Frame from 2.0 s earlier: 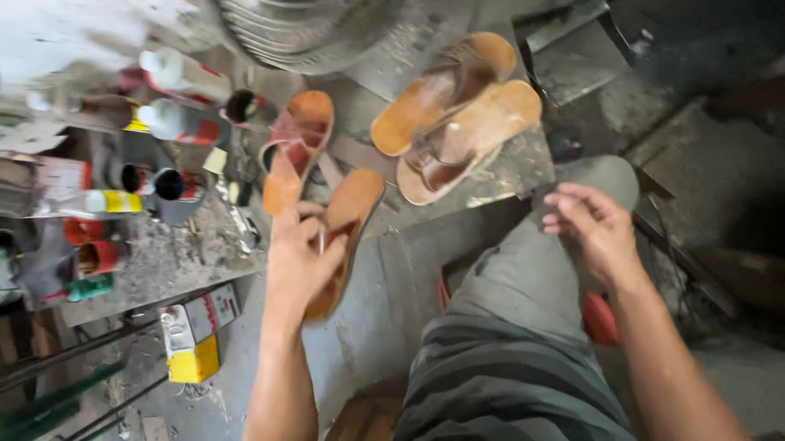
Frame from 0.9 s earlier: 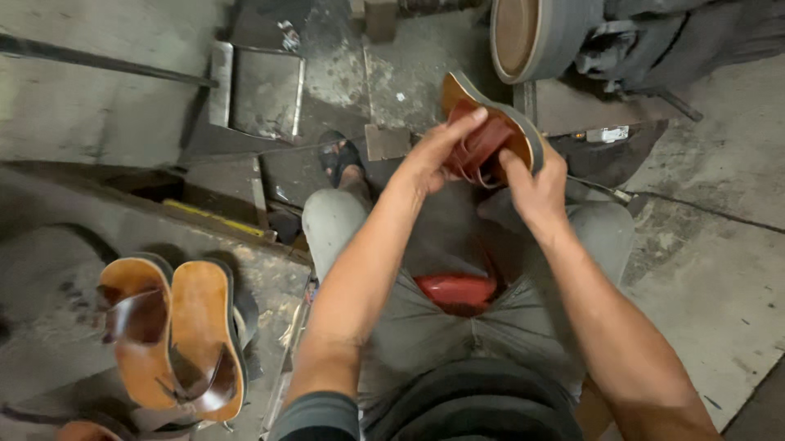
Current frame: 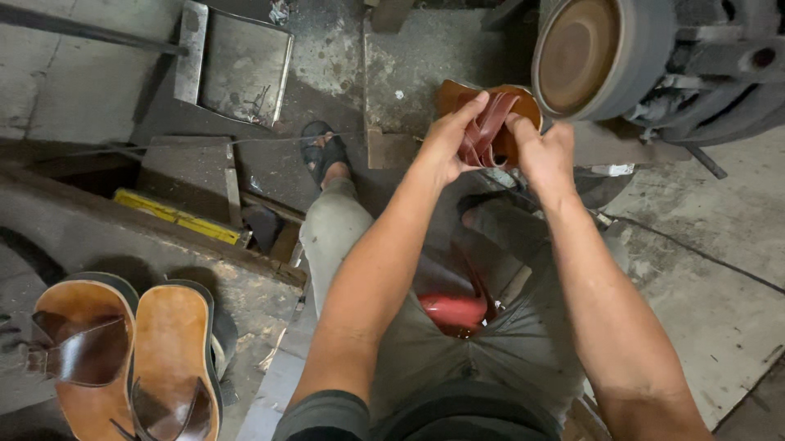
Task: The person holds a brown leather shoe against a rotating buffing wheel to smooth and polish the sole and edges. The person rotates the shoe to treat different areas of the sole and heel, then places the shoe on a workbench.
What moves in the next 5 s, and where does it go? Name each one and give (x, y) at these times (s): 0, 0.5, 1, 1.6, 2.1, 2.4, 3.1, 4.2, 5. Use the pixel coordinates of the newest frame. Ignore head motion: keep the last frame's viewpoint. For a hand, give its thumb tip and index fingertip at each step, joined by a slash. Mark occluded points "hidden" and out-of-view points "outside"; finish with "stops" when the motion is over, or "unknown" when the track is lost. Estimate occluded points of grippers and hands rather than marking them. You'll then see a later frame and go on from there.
tan sandal with reddish-brown woven straps: (492, 124) (500, 126) (509, 127) (524, 132) (531, 137) (524, 129) (521, 125) (521, 149) (481, 114)
left hand: (488, 93)/(482, 113) (498, 100)/(489, 114) (510, 107)/(500, 115) (531, 122)/(519, 121) (538, 132)/(528, 131) (534, 120)/(523, 119) (529, 116)/(517, 118) (525, 134)/(511, 134) (478, 88)/(472, 102)
right hand: (504, 116)/(506, 123) (513, 124)/(514, 132) (527, 143)/(529, 152) (537, 166)/(540, 172) (545, 178)/(547, 186) (538, 158)/(542, 167) (536, 155)/(539, 170) (535, 171)/(540, 176) (496, 103)/(503, 113)

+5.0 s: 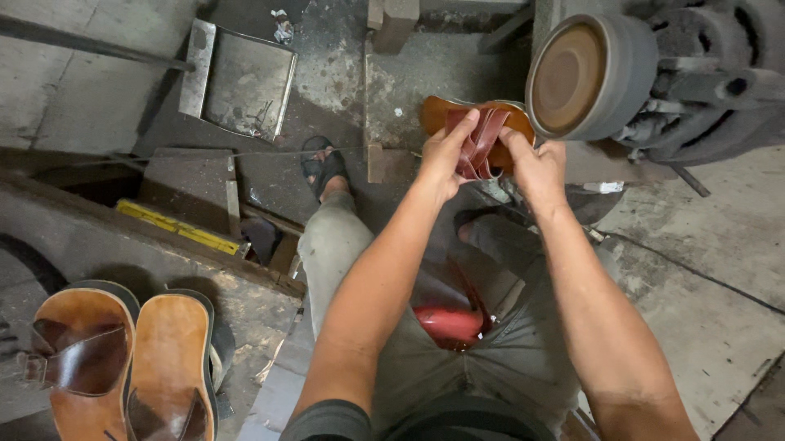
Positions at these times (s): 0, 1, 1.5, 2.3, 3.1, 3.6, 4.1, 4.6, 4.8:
tan sandal with reddish-brown woven straps: (481, 135) (506, 142) (519, 145) (539, 175) (475, 134) (494, 139) (511, 141) (523, 147) (526, 150)
left hand: (478, 110)/(473, 123) (505, 128)/(493, 129) (522, 136)/(508, 133) (548, 175)/(531, 164) (475, 111)/(465, 122) (493, 121)/(481, 127) (517, 131)/(502, 130) (533, 142)/(517, 135) (535, 147)/(521, 137)
right hand: (496, 125)/(502, 134) (529, 161)/(527, 167) (537, 173)/(537, 177) (547, 211)/(551, 218) (484, 122)/(491, 135) (515, 143)/(513, 154) (534, 169)/(531, 172) (539, 182)/(541, 182) (541, 188)/(544, 190)

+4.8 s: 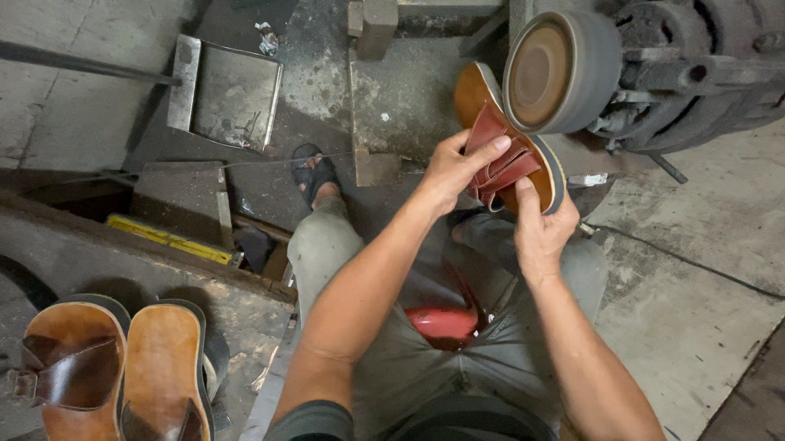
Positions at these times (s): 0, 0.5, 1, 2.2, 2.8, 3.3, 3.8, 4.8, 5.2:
tan sandal with reddish-brown woven straps: (505, 146) (520, 174) (488, 140) (506, 147) (464, 131) (492, 136) (511, 160) (487, 137) (501, 143)
left hand: (513, 142)/(500, 134) (524, 175)/(512, 163) (495, 133)/(480, 130) (513, 144)/(498, 139) (462, 113)/(453, 122) (500, 130)/(486, 129) (520, 159)/(506, 151) (466, 106)/(465, 110) (483, 115)/(481, 115)
right hand: (521, 182)/(524, 184) (533, 216)/(537, 224) (510, 161)/(509, 171) (523, 185)/(526, 193) (483, 135)/(490, 147) (512, 166)/(515, 176) (528, 202)/(534, 210) (508, 161)/(515, 173) (522, 178)/(526, 189)

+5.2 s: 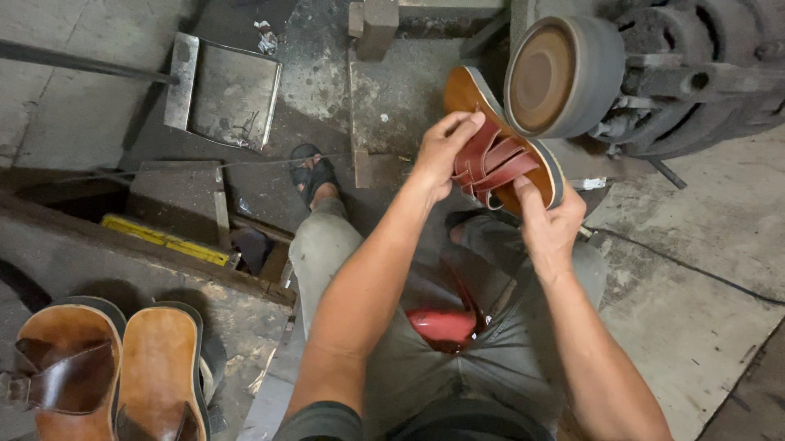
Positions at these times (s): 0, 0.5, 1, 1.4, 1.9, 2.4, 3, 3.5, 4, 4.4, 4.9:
tan sandal with reddish-brown woven straps: (500, 146) (520, 164) (518, 172) (497, 147) (509, 154) (507, 161) (484, 137) (512, 158) (537, 201) (523, 190) (513, 162)
left hand: (483, 118)/(480, 118) (503, 134)/(500, 137) (503, 142)/(500, 144) (479, 118)/(477, 118) (495, 123)/(491, 123) (488, 129)/(484, 129) (462, 113)/(462, 116) (491, 129)/(490, 131) (523, 168)/(514, 164) (511, 132)/(469, 102) (483, 112)/(457, 92)
right hand: (521, 182)/(526, 193) (538, 202)/(544, 212) (534, 211)/(541, 222) (518, 182)/(522, 193) (529, 191)/(533, 199) (526, 193)/(531, 205) (504, 161)/(512, 174) (533, 194)/(540, 207) (554, 236)/(562, 253) (544, 227)/(552, 243) (541, 195)/(550, 208)

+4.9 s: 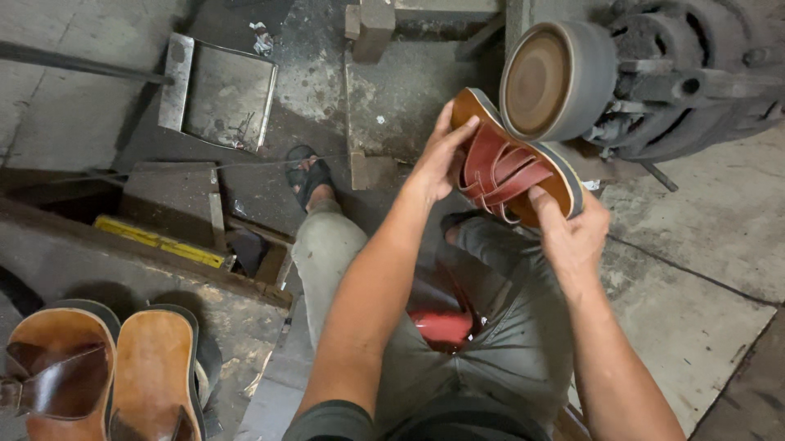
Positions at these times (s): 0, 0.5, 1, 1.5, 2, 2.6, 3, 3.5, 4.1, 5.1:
tan sandal with reddish-brown woven straps: (509, 164) (529, 181) (542, 201) (522, 171) (528, 177) (505, 161) (513, 162) (536, 186) (546, 211) (549, 204)
left hand: (480, 114)/(455, 94) (500, 125)/(470, 101) (520, 150)/(483, 117) (491, 123)/(460, 101) (500, 131)/(464, 107) (475, 118)/(443, 96) (481, 119)/(450, 97) (508, 139)/(473, 110) (516, 159)/(493, 127) (514, 155)/(485, 121)
right hand: (536, 197)/(546, 210) (556, 215)/(568, 229) (565, 237)/(576, 252) (551, 205)/(561, 218) (555, 213)/(567, 226) (532, 191)/(541, 202) (541, 193)/(550, 205) (567, 220)/(578, 235) (574, 249)/(579, 249) (577, 242)/(582, 253)

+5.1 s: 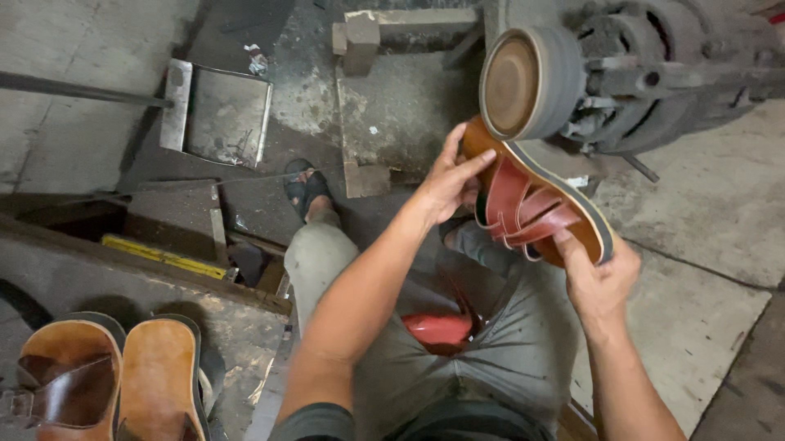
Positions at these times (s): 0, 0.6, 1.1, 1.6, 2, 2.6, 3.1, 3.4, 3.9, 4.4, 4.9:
tan sandal with reddish-brown woven straps: (531, 197) (504, 167) (539, 211) (516, 176) (524, 187) (526, 229) (520, 204) (521, 224) (521, 232) (526, 224) (511, 178)
left hand: (494, 153)/(467, 123) (465, 126)/(436, 107) (498, 165)/(470, 130) (481, 136)/(451, 113) (487, 145)/(456, 118) (501, 176)/(476, 141) (491, 153)/(475, 129) (499, 170)/(483, 138) (499, 176)/(491, 140) (502, 167)/(484, 138) (480, 132)/(464, 116)
right hand: (560, 232)/(565, 242) (529, 191)/(540, 201) (574, 250)/(580, 247) (541, 207)/(552, 220) (552, 224)/(563, 238) (551, 277)/(561, 259) (537, 249)/(549, 252) (535, 273)/(546, 278) (546, 291)/(554, 269) (542, 271)/(554, 280) (530, 221)/(542, 219)

